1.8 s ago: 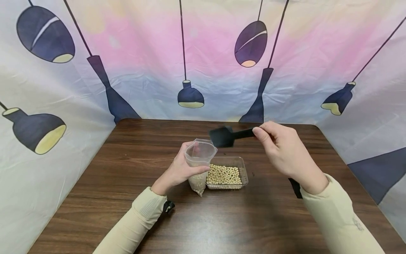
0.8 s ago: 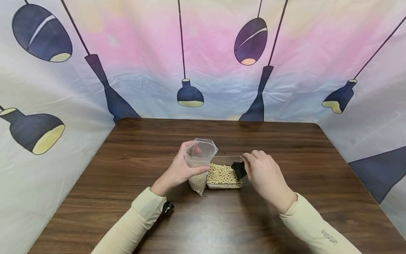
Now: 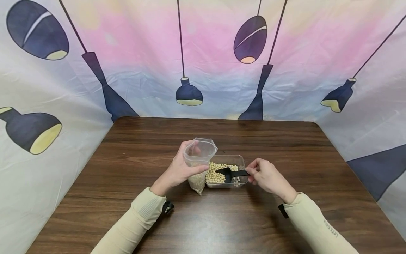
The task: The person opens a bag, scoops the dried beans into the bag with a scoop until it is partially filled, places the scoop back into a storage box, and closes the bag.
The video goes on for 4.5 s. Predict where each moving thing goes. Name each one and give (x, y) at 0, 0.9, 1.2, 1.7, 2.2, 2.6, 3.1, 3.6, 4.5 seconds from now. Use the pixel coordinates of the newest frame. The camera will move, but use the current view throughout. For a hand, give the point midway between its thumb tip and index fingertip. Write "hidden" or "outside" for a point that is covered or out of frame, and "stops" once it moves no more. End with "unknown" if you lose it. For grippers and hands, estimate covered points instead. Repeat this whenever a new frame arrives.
black plastic scoop: (231, 174) (230, 170) (236, 163) (243, 141) (234, 129) (231, 126) (233, 123) (233, 119) (245, 160)
right hand: (243, 170) (247, 168) (253, 163) (261, 140) (256, 124) (255, 120) (258, 115) (259, 111) (249, 147)

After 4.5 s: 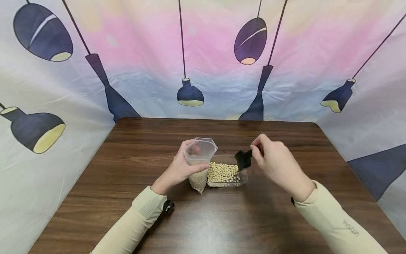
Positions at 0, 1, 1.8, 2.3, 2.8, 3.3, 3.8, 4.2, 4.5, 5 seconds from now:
black plastic scoop: (245, 159) (227, 169) (234, 161) (245, 142) (237, 122) (232, 119) (230, 119) (234, 122) (244, 158) (242, 167)
right hand: (249, 147) (239, 164) (249, 160) (260, 140) (257, 118) (255, 110) (254, 107) (253, 115) (246, 142) (245, 154)

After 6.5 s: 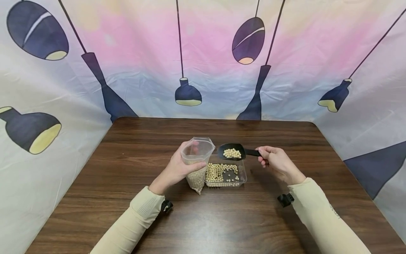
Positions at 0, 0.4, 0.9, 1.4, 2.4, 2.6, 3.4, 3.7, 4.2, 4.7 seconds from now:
black plastic scoop: (239, 152) (241, 132) (231, 121) (229, 118) (239, 161) (237, 160) (225, 166) (232, 160) (240, 138) (230, 123)
right hand: (253, 150) (260, 129) (253, 112) (250, 107) (241, 148) (242, 149) (238, 160) (246, 157) (257, 135) (253, 113)

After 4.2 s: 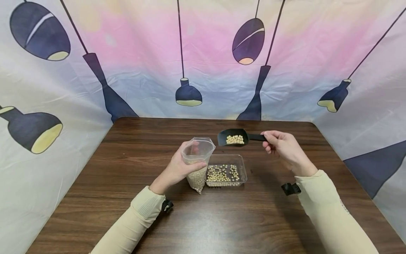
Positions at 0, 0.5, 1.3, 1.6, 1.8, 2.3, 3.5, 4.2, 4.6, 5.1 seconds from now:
black plastic scoop: (240, 138) (231, 122) (230, 118) (241, 149) (239, 160) (235, 166) (237, 157) (233, 128) (231, 124) (241, 128)
right hand: (257, 134) (253, 113) (253, 108) (242, 135) (237, 149) (240, 154) (251, 153) (254, 119) (251, 113) (259, 120)

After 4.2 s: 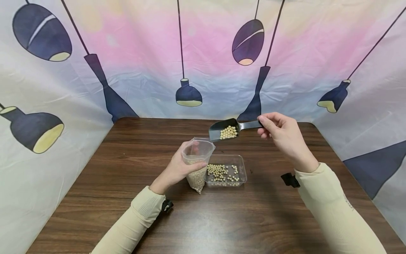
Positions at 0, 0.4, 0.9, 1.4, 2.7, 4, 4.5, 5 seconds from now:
black plastic scoop: (232, 128) (230, 124) (240, 128) (230, 168) (219, 171) stops
clear zip bag: (198, 165) (197, 165) (197, 166) (197, 165) (182, 162) (185, 164) stops
left hand: (197, 154) (197, 154) (196, 154) (182, 142) (155, 145) (164, 154) (172, 153) (177, 156)
right hand: (254, 119) (251, 114) (259, 121) (245, 159) (193, 149) (194, 147) (192, 154) (185, 154)

